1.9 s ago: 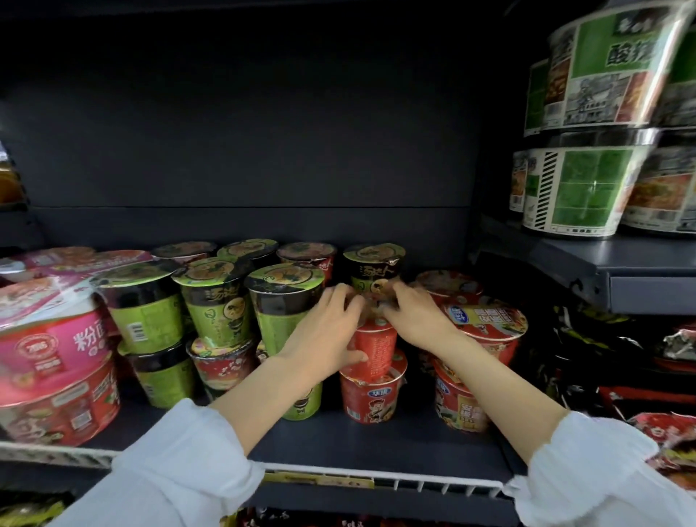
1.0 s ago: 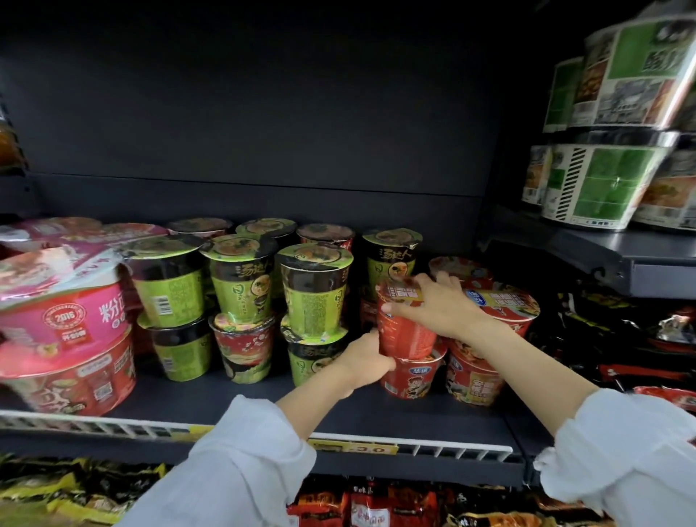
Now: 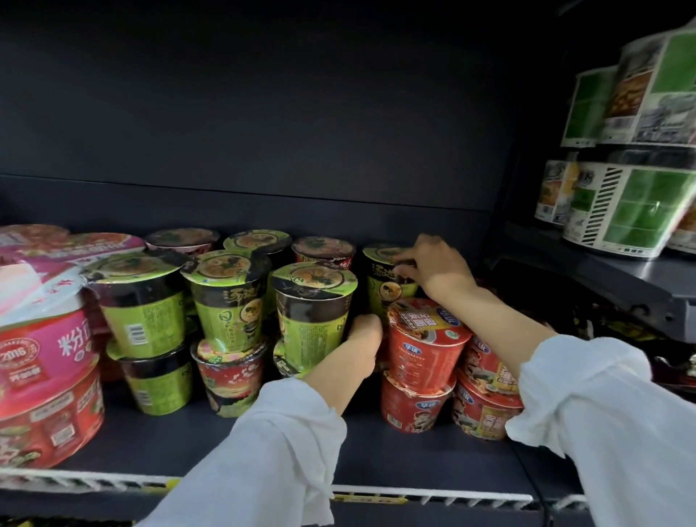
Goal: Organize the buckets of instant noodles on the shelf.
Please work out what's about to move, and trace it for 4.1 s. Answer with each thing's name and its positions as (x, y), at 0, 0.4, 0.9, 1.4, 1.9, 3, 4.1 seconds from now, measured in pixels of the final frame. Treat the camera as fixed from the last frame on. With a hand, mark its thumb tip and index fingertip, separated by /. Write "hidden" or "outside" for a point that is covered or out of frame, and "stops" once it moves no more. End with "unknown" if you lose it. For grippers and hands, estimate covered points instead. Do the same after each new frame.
small red noodle cup with blue logo: (424, 346) (424, 346) (420, 352) (420, 352) (411, 350) (416, 354) (414, 357)
green and black noodle cup: (289, 366) (289, 366) (289, 366) (289, 366) (289, 366) (289, 366) (308, 396)
left hand: (374, 318)/(391, 322) (370, 320)/(386, 322) (379, 351)/(397, 350) (432, 411)/(396, 353) (419, 412)/(386, 355) (419, 411)/(381, 358) (280, 366)/(265, 342)
right hand: (396, 263)/(398, 252) (413, 265)/(406, 252) (414, 324)/(416, 310) (440, 361)/(409, 309) (449, 354)/(431, 325) (430, 350)/(404, 321) (307, 366)/(339, 329)

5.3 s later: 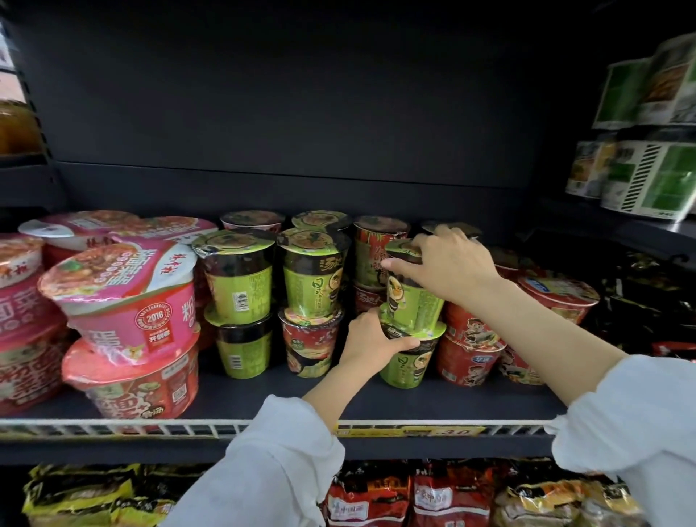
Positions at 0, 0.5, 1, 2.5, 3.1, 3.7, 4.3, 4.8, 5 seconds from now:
red and black noodle cup: (377, 250) (377, 250) (377, 250) (382, 242) (378, 240) (373, 231) stops
red and black noodle cup: (310, 344) (310, 344) (310, 344) (310, 344) (310, 344) (310, 344) (310, 344) (316, 347) (325, 352)
left hand: (419, 338)/(391, 314) (415, 338)/(384, 308) (408, 333)/(388, 309) (373, 289)/(376, 283) (378, 282)/(379, 276) (358, 279)/(370, 275) (301, 284)/(291, 275) (312, 331)/(292, 317) (323, 330)/(300, 318)
right hand: (385, 257)/(419, 240) (410, 266)/(419, 262) (417, 263)/(407, 256) (371, 231)/(388, 240) (379, 235)/(391, 235) (362, 216)/(348, 210) (308, 274)/(310, 235) (313, 262)/(313, 237) (323, 265)/(321, 241)

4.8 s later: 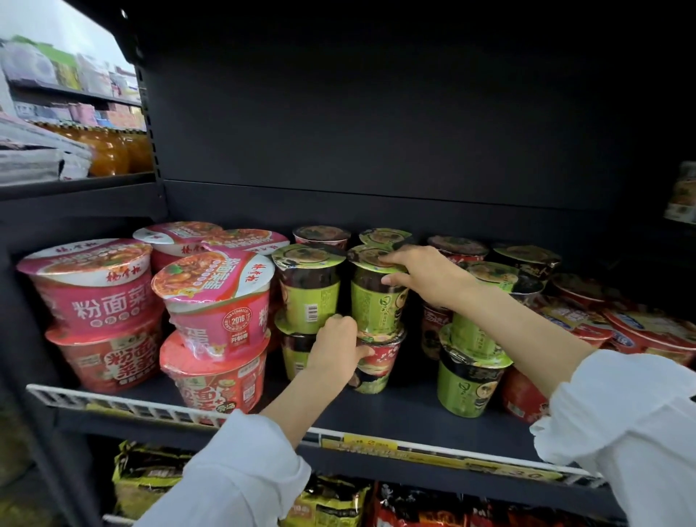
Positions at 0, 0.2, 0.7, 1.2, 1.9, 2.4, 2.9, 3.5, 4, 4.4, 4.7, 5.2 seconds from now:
green and black noodle cup: (378, 291) (388, 296) (410, 301) (407, 303) (412, 304) stops
red and black noodle cup: (374, 363) (383, 369) (402, 374) stops
green and black noodle cup: (386, 239) (386, 239) (386, 239) (386, 239) (386, 239) (386, 239) (386, 239) (386, 239) (386, 239) (379, 259) stops
left hand: (373, 346)/(354, 331) (384, 347)/(361, 332) (385, 356)/(369, 315) (415, 368)/(389, 320) (409, 374)/(380, 324) (418, 374)/(381, 329) (415, 370)/(379, 326) (417, 371)/(378, 328) (367, 305)/(369, 301) (364, 296)/(369, 305) (358, 288)/(370, 300) (356, 293)/(367, 300)
right hand: (380, 278)/(379, 254) (390, 282)/(388, 259) (405, 285)/(412, 263) (408, 300)/(404, 272) (408, 298)/(418, 270) (424, 296)/(427, 273) (471, 353)/(463, 351) (478, 358)/(468, 356) (414, 217)/(403, 216) (376, 228)/(386, 235) (382, 244)/(379, 239) (384, 247)/(379, 234)

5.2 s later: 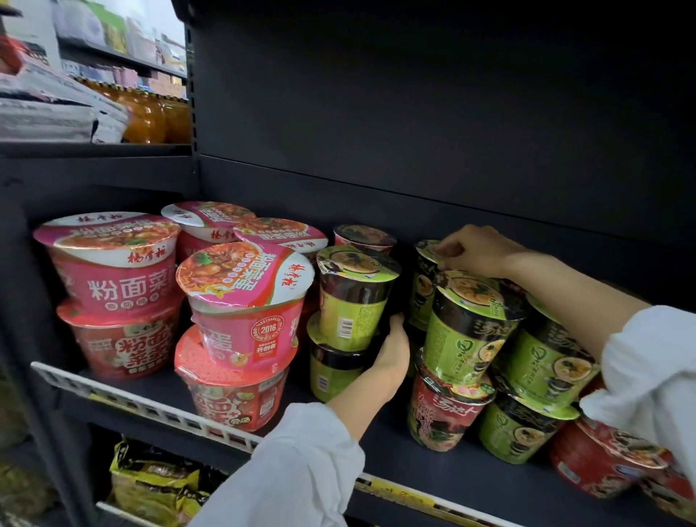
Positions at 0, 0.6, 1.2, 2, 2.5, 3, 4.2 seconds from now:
green and black noodle cup: (431, 277) (428, 279) (423, 280) (426, 280) (424, 280) (428, 279) (447, 260)
green and black noodle cup: (355, 297) (355, 297) (355, 297) (355, 297) (355, 297) (355, 297) (390, 327)
green and black noodle cup: (337, 369) (337, 369) (337, 369) (337, 369) (337, 369) (337, 369) (371, 395)
left hand: (397, 309)/(406, 317) (395, 303)/(401, 319) (390, 309)/(395, 320) (397, 314)/(411, 319) (396, 309)/(411, 322) (420, 322)/(415, 311) (357, 365)/(350, 355)
right hand: (438, 262)/(432, 246) (437, 263)/(428, 253) (431, 265)/(426, 257) (435, 262)/(431, 258) (426, 261)/(435, 263) (432, 255)/(437, 260) (398, 301)/(378, 271)

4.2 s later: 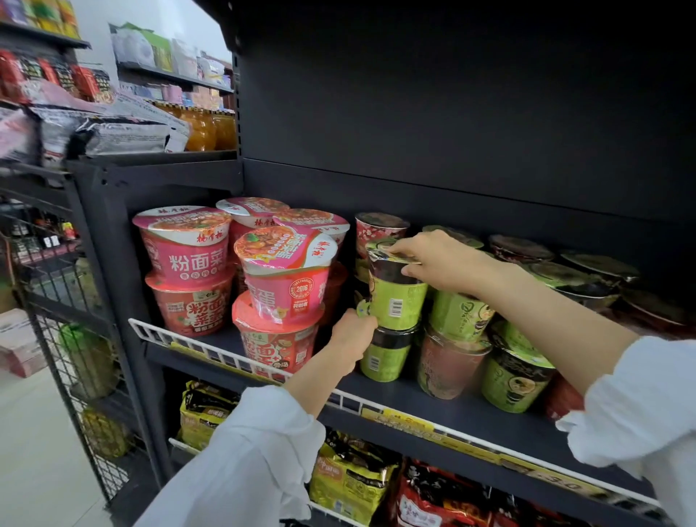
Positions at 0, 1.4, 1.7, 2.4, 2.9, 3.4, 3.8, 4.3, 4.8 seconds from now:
green and black noodle cup: (397, 288) (390, 287) (391, 289) (386, 279) (380, 272) stops
green and black noodle cup: (385, 351) (375, 356) (375, 358) (375, 346) (362, 343) (370, 345) (381, 347) stops
green and black noodle cup: (363, 283) (363, 283) (363, 283) (363, 283) (363, 283) (363, 283) (363, 283) (365, 295) (372, 294)
left hand: (372, 322)/(367, 317) (387, 359)/(368, 299) (381, 353)/(377, 307) (383, 341)/(374, 301) (307, 354)/(320, 337) (285, 346)/(291, 342) (320, 311)/(333, 300) (353, 281)/(362, 272) (358, 284)/(371, 282)
right hand: (402, 265)/(387, 243) (381, 272)/(381, 243) (391, 275)/(381, 247) (389, 264)/(382, 242) (370, 284)/(362, 267) (367, 322)/(355, 313) (344, 269)/(335, 265) (361, 224)/(373, 218) (369, 227)/(383, 233)

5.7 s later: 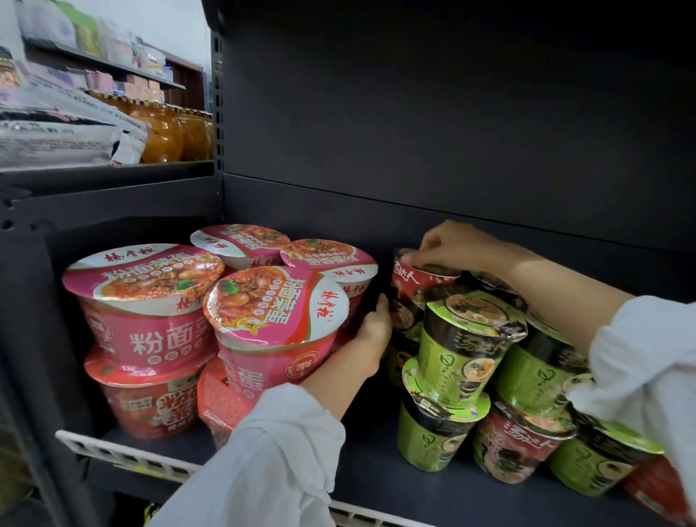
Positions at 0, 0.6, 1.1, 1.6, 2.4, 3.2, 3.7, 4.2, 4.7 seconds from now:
large pink noodle bucket: (276, 328) (276, 328) (276, 328) (277, 332) (348, 352) (362, 360) stops
large coral-red noodle bucket: (226, 406) (226, 406) (226, 406) (261, 440) (336, 448) (341, 446) stops
large pink noodle bucket: (335, 265) (335, 265) (335, 265) (335, 265) (335, 265) (335, 265) (318, 286) (336, 289) (339, 292)
large coral-red noodle bucket: outside outside outside outside hidden (119, 424) (184, 360) (233, 347) (241, 347)
left hand: (384, 297)/(391, 315) (393, 320)/(398, 321) (386, 324)/(392, 309) (277, 404)/(277, 421) (308, 413)/(295, 388) (269, 373)/(287, 357) (262, 344)/(284, 323) (283, 340)/(299, 321) (307, 324)/(315, 315)
right hand: (400, 258)/(419, 262) (408, 277)/(417, 259) (407, 274)/(397, 268) (271, 357)/(294, 300) (386, 365)/(365, 342) (300, 348)/(325, 314) (287, 263)/(314, 242) (311, 284)/(318, 261) (294, 263)/(325, 263)

